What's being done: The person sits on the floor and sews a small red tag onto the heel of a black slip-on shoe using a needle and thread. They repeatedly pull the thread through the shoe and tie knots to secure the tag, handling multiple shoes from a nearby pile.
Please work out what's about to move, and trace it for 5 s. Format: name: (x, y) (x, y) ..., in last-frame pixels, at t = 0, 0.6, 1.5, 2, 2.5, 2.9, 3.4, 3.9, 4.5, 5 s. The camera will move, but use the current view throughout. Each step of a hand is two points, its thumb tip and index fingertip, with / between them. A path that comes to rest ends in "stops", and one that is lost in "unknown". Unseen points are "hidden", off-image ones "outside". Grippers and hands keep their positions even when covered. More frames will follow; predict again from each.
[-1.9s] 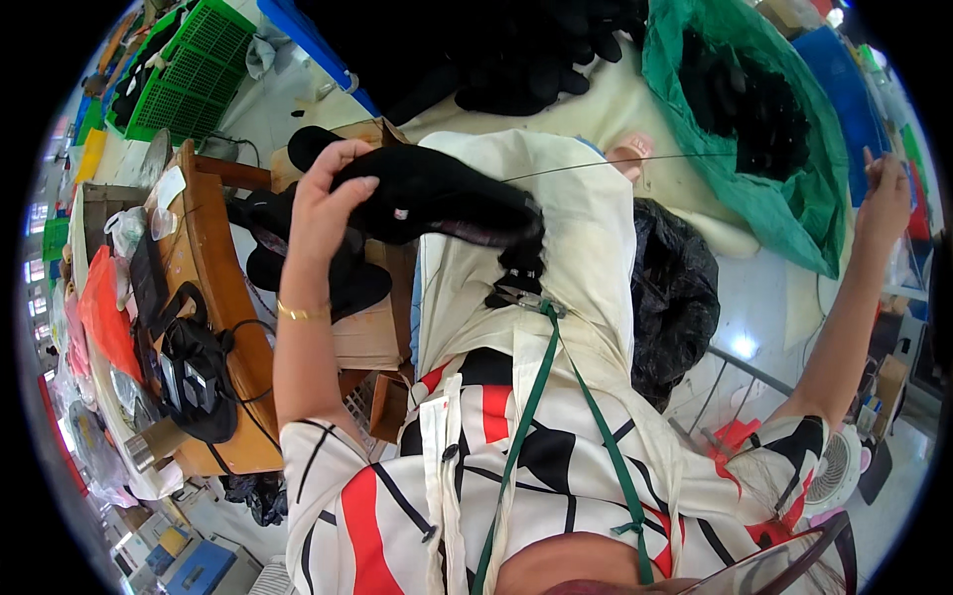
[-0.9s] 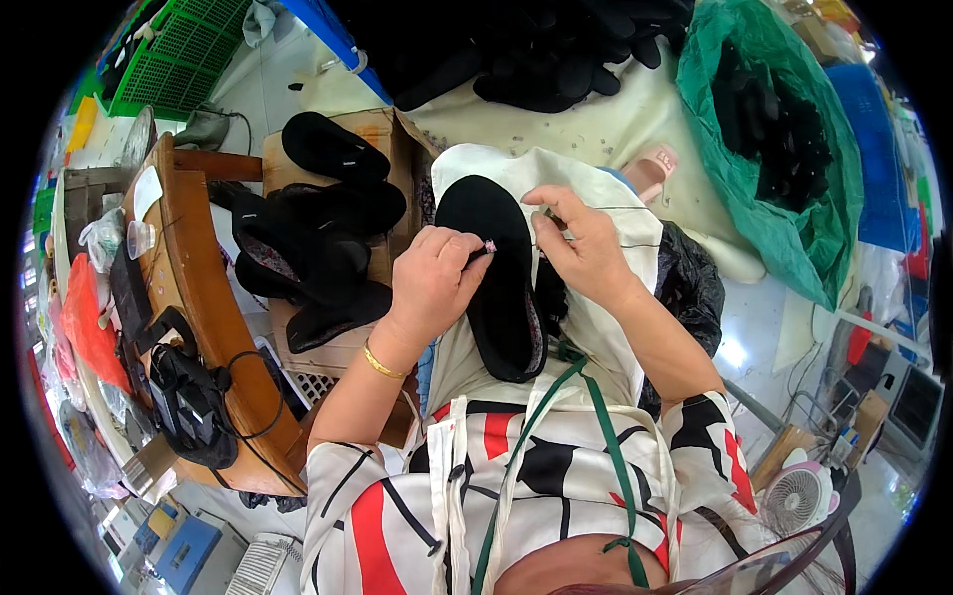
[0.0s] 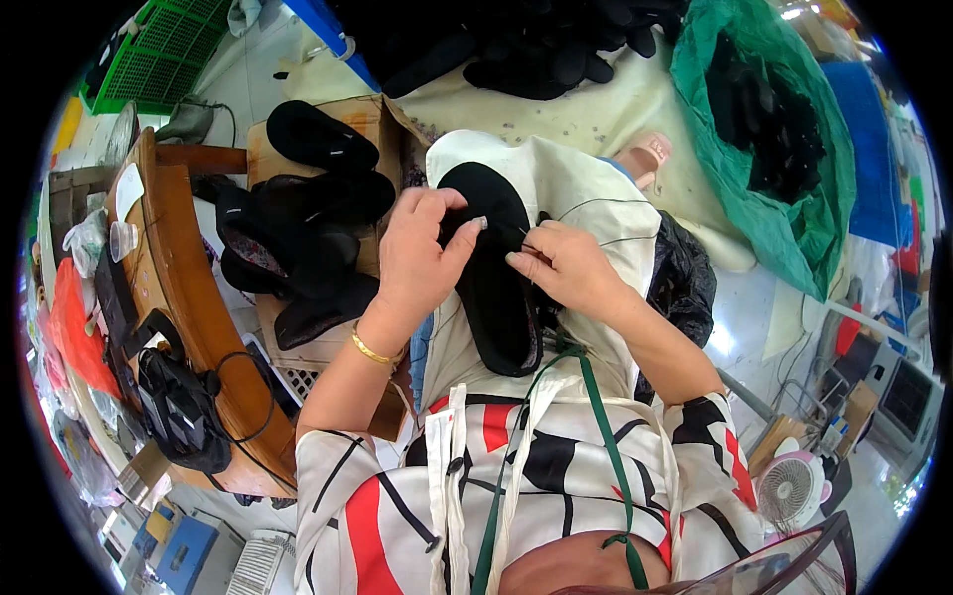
needle with black thread: (526, 234) (510, 238) (638, 235) (646, 275) (487, 233) (481, 237) (473, 238) (474, 236) (476, 238) (472, 218)
small black bow with red tag: (481, 225) (483, 238) (475, 227) (468, 231) (461, 235) (462, 235) (458, 237) (462, 237) (462, 237) (463, 229)
left hand: (473, 225)/(463, 214) (476, 243)/(478, 215) (481, 240)/(474, 217) (512, 215)/(477, 209) (461, 215)/(457, 218) stops
right hand: (516, 262)/(537, 258) (547, 240)/(526, 275) (606, 271)/(609, 255) (641, 284)/(636, 271) (503, 256)/(498, 252) (499, 257)/(494, 251) (483, 262)/(492, 255) (495, 266)/(498, 253) (491, 260)/(494, 248) (489, 225)/(493, 216)

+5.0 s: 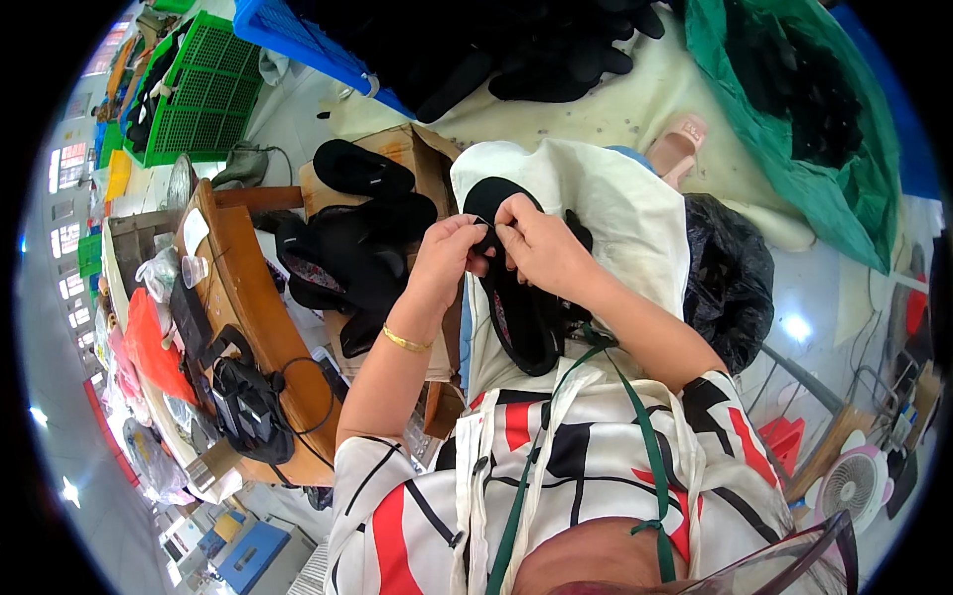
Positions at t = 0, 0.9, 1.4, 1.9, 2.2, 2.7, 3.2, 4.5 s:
black slip-on shoe: (511, 277) (514, 277) (519, 275) (520, 275) (521, 279) (533, 289) (546, 331) (557, 339)
needle with black thread: (490, 223) (796, 172) (626, 179) (531, 169) (521, 183) (569, 246) (576, 337) (591, 308)
small black bow with red tag: (485, 235) (486, 239) (491, 236) (495, 233) (500, 228) hidden hidden (569, 311)
left hand: (481, 226)/(489, 232) (486, 221)/(489, 229) (488, 232)/(496, 211) (505, 248)/(488, 215) (503, 242)/(494, 212) (546, 237)/(548, 216) (562, 294)/(563, 283) (566, 316)/(558, 321)
right hand: (506, 228)/(510, 220) (805, 180)/(814, 185) (641, 200)/(630, 178) (541, 170)/(550, 179) (527, 181)/(519, 203) (593, 260)/(584, 280) (571, 346)/(579, 354) (613, 317)/(613, 314)

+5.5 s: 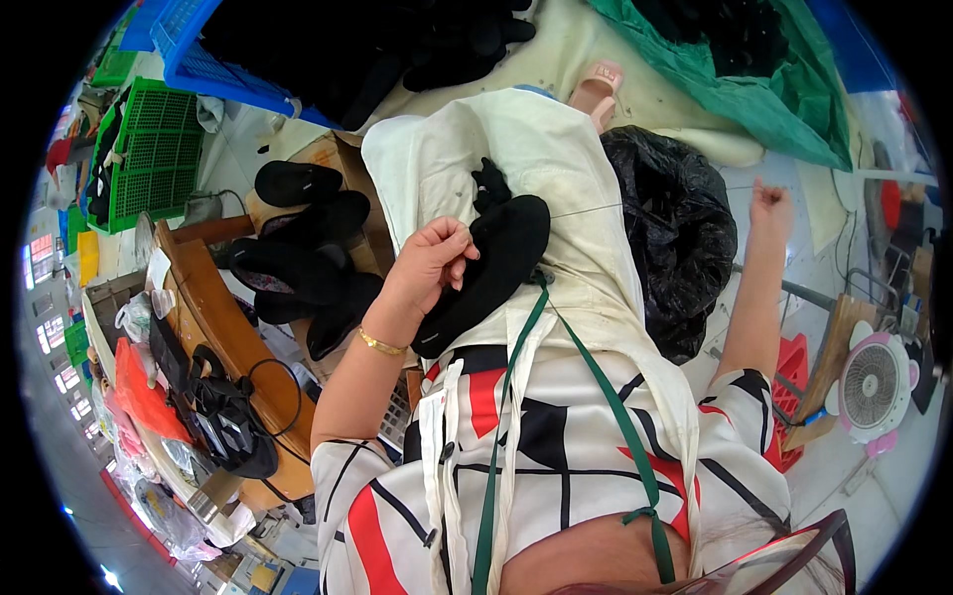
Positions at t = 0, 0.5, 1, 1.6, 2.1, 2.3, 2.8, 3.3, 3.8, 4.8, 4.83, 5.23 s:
needle with black thread: (759, 186) (760, 191) (708, 201) (555, 237) (513, 242) (491, 239) (495, 226) (795, 169) (824, 145) (533, 209) (524, 212) (533, 167)
small black bow with red tag: (476, 238) hidden hidden hidden (487, 245) (488, 248) hidden hidden hidden (481, 220) stops
left hand: (465, 231)/(467, 238) (501, 232)/(492, 222) (502, 227)/(493, 221) (499, 222)/(488, 224) (478, 241)/(481, 254) (483, 253)/(482, 264) (488, 246)/(487, 250) (493, 248)/(488, 250) (487, 226)/(488, 226) (475, 214)/(475, 218) stops
right hand: (776, 183)/(774, 189) (782, 193)/(775, 200) (836, 216)/(832, 214) (568, 233)/(572, 226) (529, 249)/(527, 238) (509, 238)/(508, 233) (512, 211)/(509, 215) (807, 177)/(804, 174) (845, 153)/(842, 165) (564, 211)/(554, 206) (554, 217)/(545, 212) (519, 278)/(547, 258)

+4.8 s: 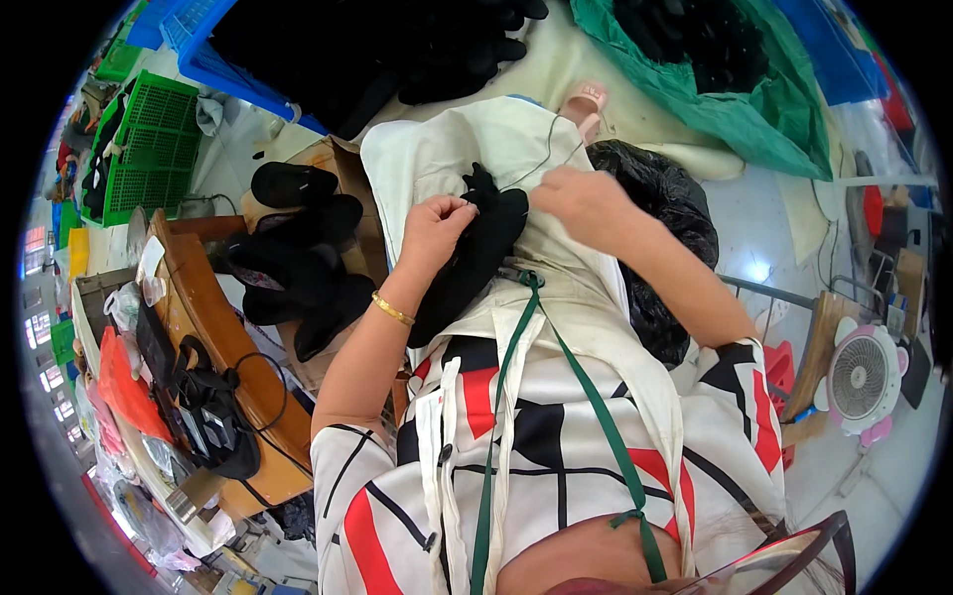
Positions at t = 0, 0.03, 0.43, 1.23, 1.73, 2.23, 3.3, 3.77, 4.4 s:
black slip-on shoe: (474, 265) (474, 265) (475, 262) (475, 269) (475, 267) (481, 257) (648, 77) hidden hidden
needle with black thread: (530, 195) (522, 199) (532, 154) (532, 154) (532, 154) (551, 204) (644, 127) (589, 162) (483, 170)
metal thread snips: (515, 274) (515, 274) (516, 270) (497, 214) (504, 245) (534, 248) stops
left hand: (472, 209)/(471, 214) (472, 209)/(472, 214) (472, 204)/(474, 209) (475, 209)/(476, 215) (473, 205)/(475, 207) (491, 261)/(485, 261) (463, 219)/(460, 205) (480, 190)/(484, 172) (447, 190)/(442, 195)
right hand: (556, 206)/(548, 200) (547, 211)/(539, 206) (512, 269)/(539, 252) (505, 222)/(517, 211) (504, 252)/(513, 231) (555, 238)/(554, 228) (675, 108)/(673, 100) (587, 171)/(579, 186) (486, 199)/(489, 189)

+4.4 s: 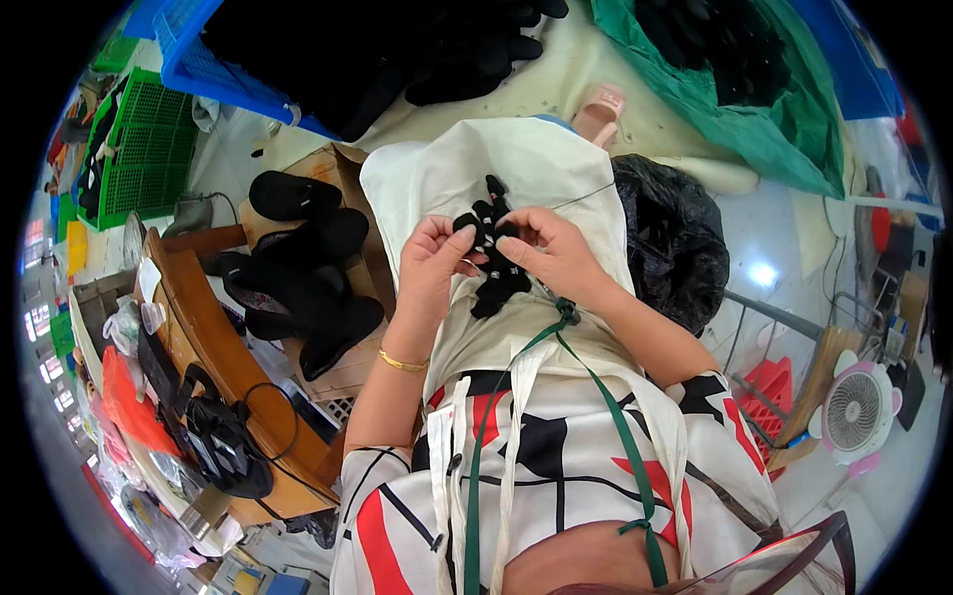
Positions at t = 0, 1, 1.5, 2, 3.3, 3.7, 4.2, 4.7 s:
needle with black thread: (506, 220) (506, 241) (516, 247) (506, 293) (499, 290) (466, 344) (836, 222) (486, 264)
small black bow with red tag: (484, 235) (492, 268) (489, 276) (499, 300) (505, 299) (502, 280) (436, 256) (477, 265)
left hand: (463, 228)/(457, 232) (494, 281)/(496, 260) (490, 288)/(489, 276) (493, 307)/(495, 290) (506, 315)/(505, 301) (497, 289)/(495, 277) (435, 265)/(432, 258) (449, 273)/(436, 262)
right hand: (505, 242)/(508, 227) (509, 265)/(509, 255) (522, 263)/(518, 250) (537, 294)/(525, 288) (514, 311)/(501, 279) (502, 339)/(502, 335) (845, 227)/(842, 239) (511, 272)/(500, 255)

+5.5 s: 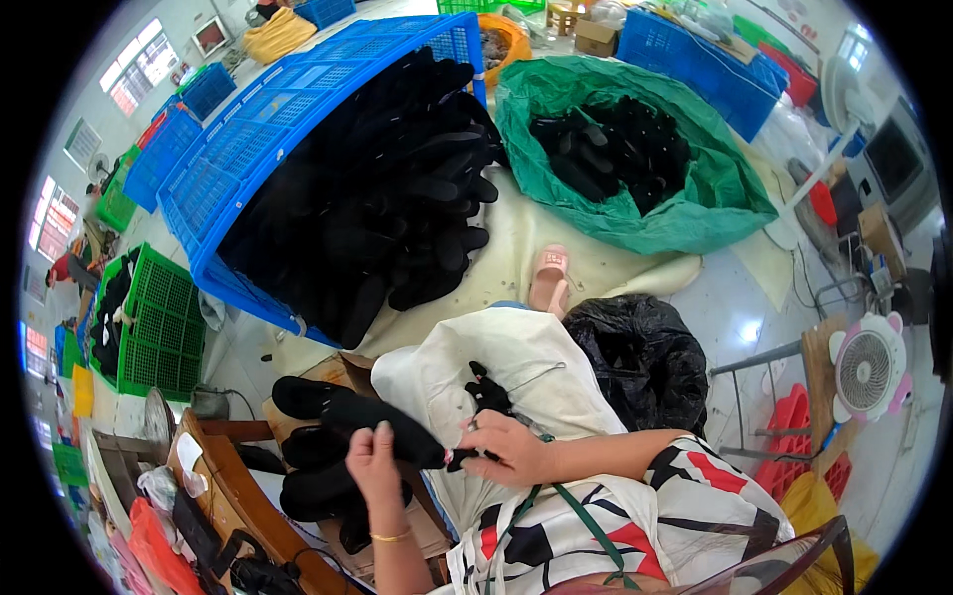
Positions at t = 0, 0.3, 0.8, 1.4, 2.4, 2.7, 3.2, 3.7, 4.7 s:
black slip-on shoe: (381, 425) (430, 422) (445, 434) (444, 438) (445, 436) (444, 438) (446, 441) (446, 444) (495, 406)
needle with black thread: (474, 424) (492, 393) (465, 426) (469, 421) (472, 427) (473, 430) (461, 422) (475, 420) (718, 278)
small black bow with red tag: (451, 457) (458, 444) (455, 446) (454, 450) (450, 450) (457, 452) (460, 451) (469, 449) (490, 434)
left hand: (381, 426)/(375, 452) (450, 436)/(447, 437) (466, 440)/(461, 425) (455, 428)/(452, 419) (458, 431)/(457, 423) (458, 431)/(458, 422) (475, 436)/(475, 428) (486, 435)/(486, 438) (509, 433)/(495, 423)
right hand: (468, 462)/(465, 446) (479, 438)/(477, 427) (476, 440)/(476, 434) (483, 427)/(482, 426) (483, 431)/(483, 428) (485, 433)/(482, 429) (476, 421)/(475, 413) (474, 406)/(478, 410) (728, 263)/(727, 265)

